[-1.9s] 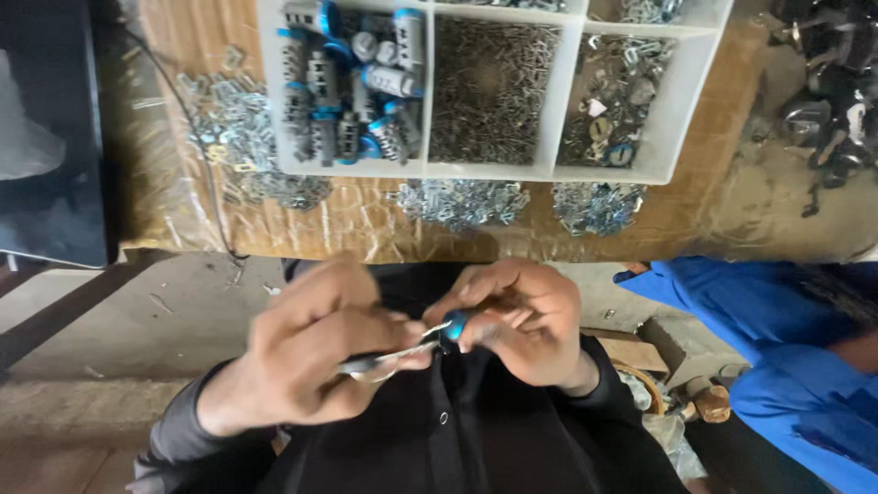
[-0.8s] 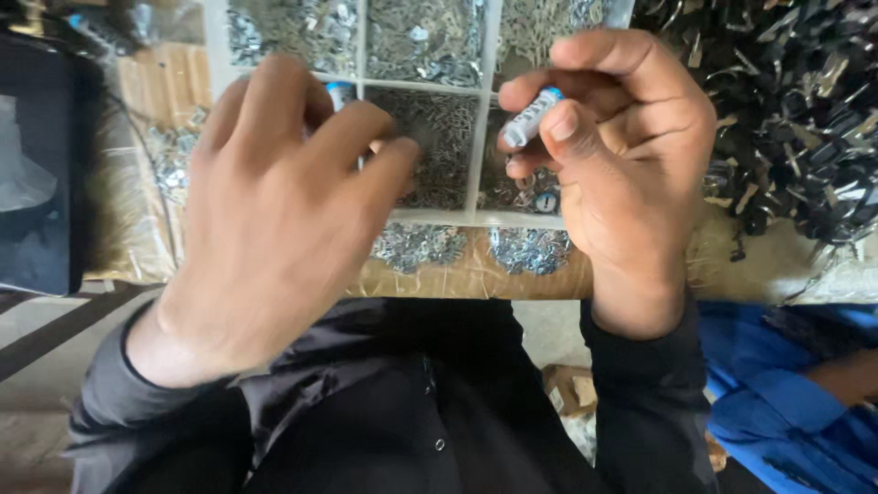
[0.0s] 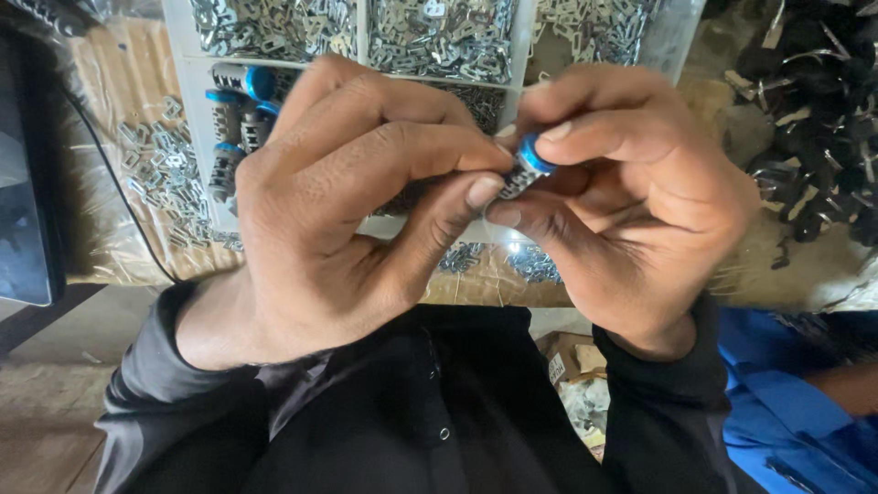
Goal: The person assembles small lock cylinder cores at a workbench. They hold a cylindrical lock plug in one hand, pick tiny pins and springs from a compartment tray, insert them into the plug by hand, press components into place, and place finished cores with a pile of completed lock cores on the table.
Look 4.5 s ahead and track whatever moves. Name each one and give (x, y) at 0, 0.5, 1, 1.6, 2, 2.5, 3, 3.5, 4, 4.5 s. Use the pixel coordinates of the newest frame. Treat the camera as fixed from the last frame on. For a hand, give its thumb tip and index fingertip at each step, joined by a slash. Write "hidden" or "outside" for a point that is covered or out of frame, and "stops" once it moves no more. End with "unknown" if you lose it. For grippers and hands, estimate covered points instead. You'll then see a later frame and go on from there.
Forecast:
grey lock plug with blue cap: (525, 166) (524, 181) (531, 174) (528, 175) (530, 175) (528, 170) (529, 166) (517, 180) (524, 189) (554, 135)
left hand: (486, 182)/(477, 160) (499, 188)/(476, 166) (487, 187)/(480, 161) (474, 190)/(453, 166) (482, 190)/(451, 167) (470, 173)/(448, 139) (475, 180)/(439, 132) (476, 187)/(427, 155) (486, 188)/(435, 169) (478, 146)/(483, 139)
right hand: (512, 198)/(552, 128) (514, 195)/(545, 148) (521, 185)/(551, 138) (527, 189)/(553, 138) (513, 210)/(547, 150) (509, 197)/(550, 134) (508, 201)/(549, 137) (507, 213)/(534, 158) (498, 219)/(541, 169) (528, 177)/(589, 92)

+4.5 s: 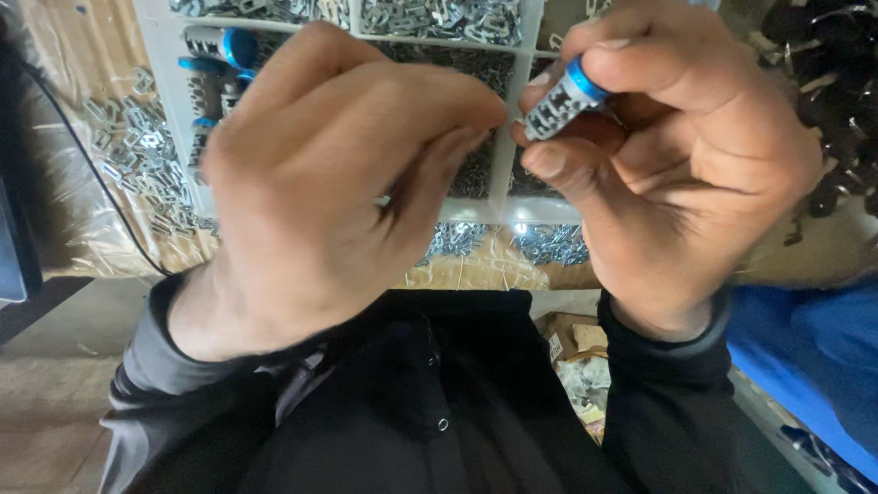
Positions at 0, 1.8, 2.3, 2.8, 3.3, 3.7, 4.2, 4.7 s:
grey lock plug with blue cap: (562, 102) (561, 361) (639, 326) (666, 258) (653, 334) (535, 376) (544, 378) (501, 356)
black-headed keys on a ring: hidden hidden (473, 377) (604, 283) (595, 271) stops
right hand: (532, 150)/(604, 49) (552, 374)/(575, 357) (637, 349)/(671, 333) (647, 273)/(694, 264) (646, 340)/(683, 299) (522, 405)/(558, 366) (527, 402)/(563, 369) (490, 383)/(518, 333)

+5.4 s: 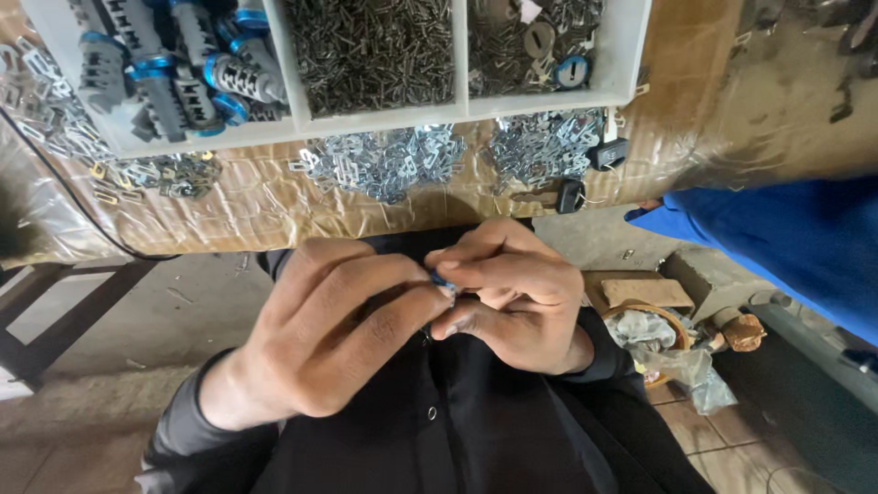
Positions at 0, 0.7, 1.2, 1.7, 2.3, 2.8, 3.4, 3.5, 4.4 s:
grey lock plug with blue cap: (444, 287) (505, 321) (516, 323) (458, 294) (385, 300) (401, 308) (427, 288) (398, 299) (394, 317)
left hand: (414, 312)/(420, 292) (487, 289)/(491, 242) (448, 231)/(466, 212) (443, 297)/(431, 289) (305, 232)/(245, 181) (299, 256)/(286, 229) (395, 322)/(396, 297) (386, 320)/(379, 306) (284, 260)/(275, 223)
right hand: (452, 316)/(452, 273) (505, 357)/(510, 303) (510, 353)/(526, 303) (462, 320)/(468, 274) (396, 335)/(387, 273) (408, 345)/(402, 283) (434, 320)/(426, 265) (416, 334)/(400, 277) (407, 346)/(396, 292)

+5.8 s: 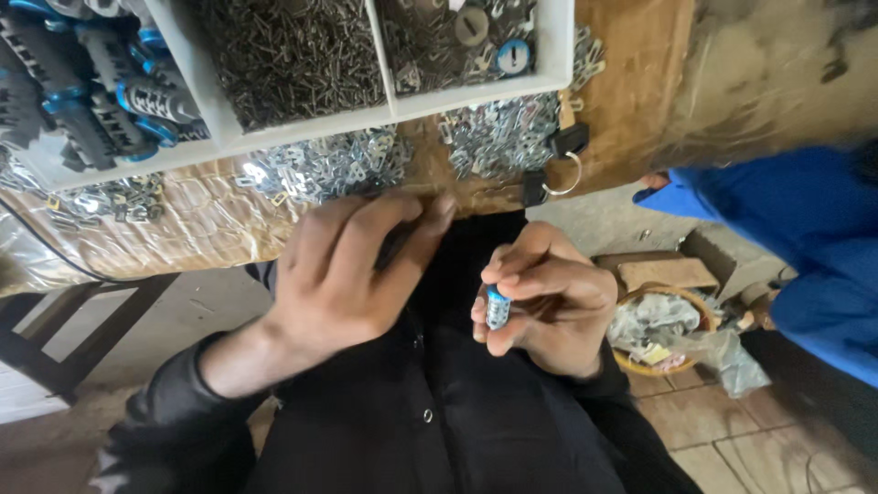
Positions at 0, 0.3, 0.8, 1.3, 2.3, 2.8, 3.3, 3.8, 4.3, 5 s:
grey lock plug with blue cap: (497, 307) (462, 301) (365, 321) (428, 294) (374, 297) (458, 345) (636, 198) (357, 277) (401, 314) hidden
grey lock plug with blue cap: (158, 100) (158, 100) (158, 100) (158, 100) (158, 100) (158, 100) (158, 100) (158, 100) (158, 100) (131, 81)
black-headed keys on a ring: (556, 166) (556, 166) (556, 166) (556, 166) (556, 166) (556, 166) (528, 206) (247, 315) (337, 355) hidden
left hand: (421, 229)/(440, 215) (402, 296)/(395, 292) (348, 322)/(327, 289) (308, 246)/(300, 237) (350, 333)/(351, 318) (465, 345)/(480, 304) (473, 217)/(453, 178) (304, 294)/(261, 280) (359, 341)/(350, 321) (163, 147)/(175, 105)
right hand: (497, 341)/(504, 287) (459, 334)/(467, 277) (386, 353)/(365, 300) (438, 326)/(433, 266) (390, 333)/(382, 275) (477, 358)/(467, 311) (638, 219)/(655, 185) (378, 262)/(365, 246) (402, 312)/(398, 292) (269, 12)/outside

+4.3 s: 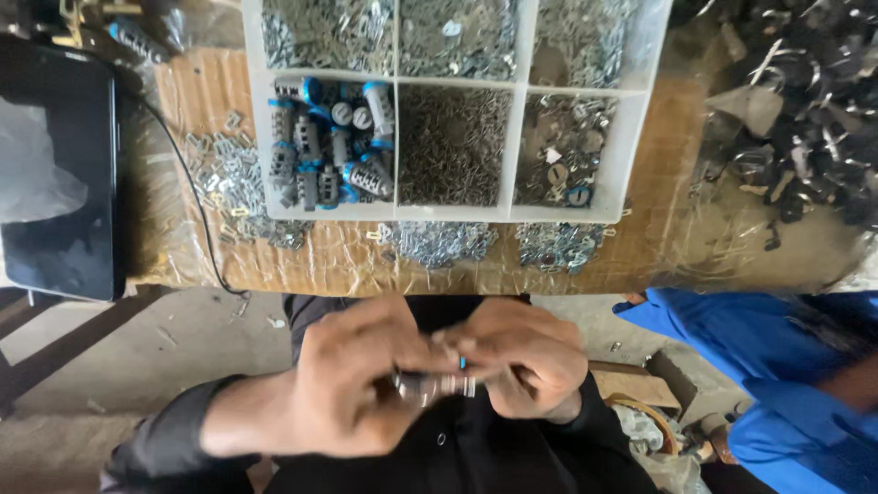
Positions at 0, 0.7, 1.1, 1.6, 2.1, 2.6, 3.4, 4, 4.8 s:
grey lock plug with blue cap: (365, 178) (335, 168) (413, 149) (532, 119) (527, 134) (529, 144) (526, 149) (517, 151) (512, 147)
left hand: (433, 379)/(439, 360) (331, 209)/(356, 186) (477, 148)/(496, 124) (448, 161)/(442, 150) (479, 138)/(467, 131) (503, 139)/(492, 120) (486, 159)/(476, 130) (528, 120)/(525, 100) (498, 166)/(480, 138)
right hand: (463, 364)/(463, 347) (473, 165)/(467, 105) (533, 148)/(513, 103) (523, 157)/(547, 81) (512, 170)/(545, 99) (517, 170)/(553, 114) (514, 178)/(543, 120) (510, 167)/(539, 121) (521, 156)/(540, 111)

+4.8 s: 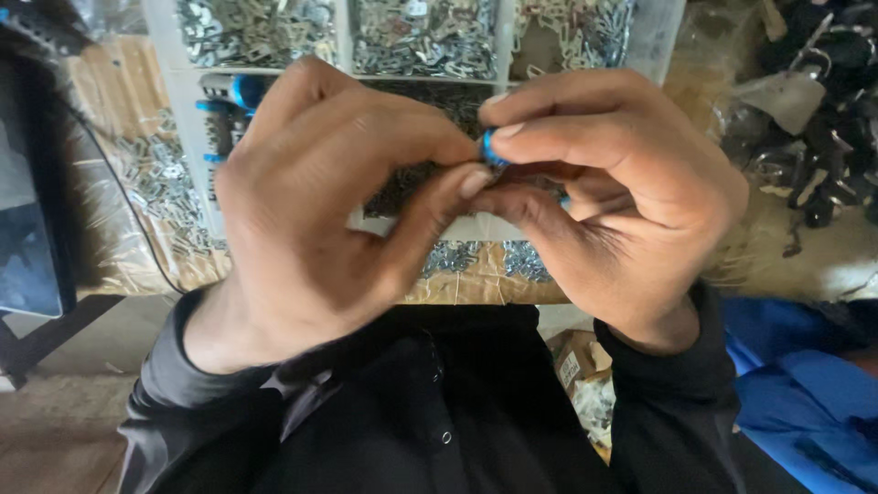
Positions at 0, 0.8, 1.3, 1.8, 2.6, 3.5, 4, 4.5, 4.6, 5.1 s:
grey lock plug with blue cap: (491, 154) (507, 175) (500, 159) (518, 126) (528, 120) (524, 130) (504, 165) (532, 119) (532, 114) (511, 156)
left hand: (473, 179)/(450, 148) (446, 183)/(404, 150) (499, 144)/(465, 153) (445, 165)/(441, 150) (487, 132)/(443, 122) (456, 149)/(441, 135) (482, 176)/(448, 160) (455, 154)/(432, 131) (459, 146)/(437, 132) (461, 171)/(428, 146)
right hand: (505, 160)/(526, 110) (493, 199)/(538, 138) (482, 164)/(524, 133) (510, 157)/(549, 84) (518, 157)/(562, 83) (511, 165)/(559, 90) (502, 191)/(535, 124) (516, 160)/(565, 77) (517, 158)/(564, 77) (489, 186)/(530, 132)

